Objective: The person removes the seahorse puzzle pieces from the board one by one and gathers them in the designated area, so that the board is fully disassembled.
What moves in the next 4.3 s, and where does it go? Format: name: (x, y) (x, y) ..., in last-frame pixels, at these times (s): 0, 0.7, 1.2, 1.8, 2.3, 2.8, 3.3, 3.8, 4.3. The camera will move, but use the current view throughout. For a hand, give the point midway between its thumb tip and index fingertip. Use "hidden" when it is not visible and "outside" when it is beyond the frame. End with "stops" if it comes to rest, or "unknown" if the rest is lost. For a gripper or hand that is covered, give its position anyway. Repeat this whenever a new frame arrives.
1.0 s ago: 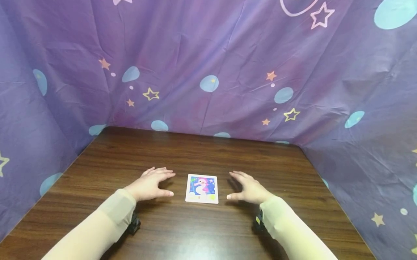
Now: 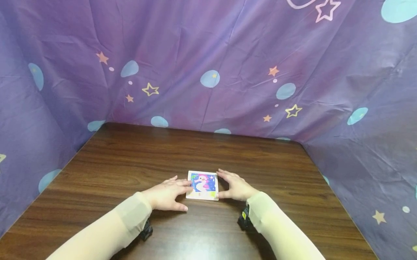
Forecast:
right hand: (222, 183) (220, 186) (220, 186) (216, 177) (202, 175) stops

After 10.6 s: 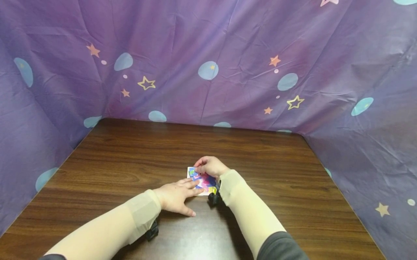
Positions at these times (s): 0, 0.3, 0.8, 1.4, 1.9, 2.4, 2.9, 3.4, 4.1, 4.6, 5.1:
blue and green corner puzzle piece: (192, 171) (192, 171) (192, 170) (192, 169) (195, 165) (201, 160) (217, 160) (231, 162) stops
right hand: (201, 169) (201, 169) (200, 168) (201, 167) (203, 162) (209, 158) (225, 157) (237, 158) (239, 161) (233, 158) (212, 167)

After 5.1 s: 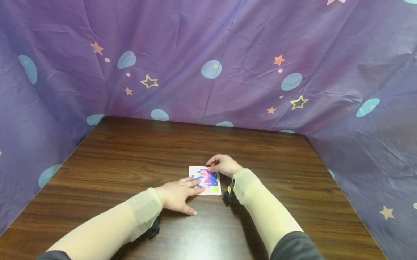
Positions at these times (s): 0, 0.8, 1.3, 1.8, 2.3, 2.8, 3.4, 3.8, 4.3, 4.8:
right hand: (214, 166) (209, 171) stops

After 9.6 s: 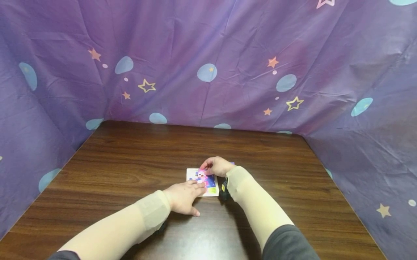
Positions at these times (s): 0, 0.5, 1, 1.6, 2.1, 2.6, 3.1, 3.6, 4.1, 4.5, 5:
pink seahorse head puzzle piece: (202, 173) (201, 172) (200, 172) (199, 169) (210, 161) (238, 159) (248, 168) stops
right hand: (209, 171) (208, 171) (208, 170) (208, 166) (219, 159) (245, 157) (256, 166) (256, 166) (244, 161) (223, 164) (217, 173)

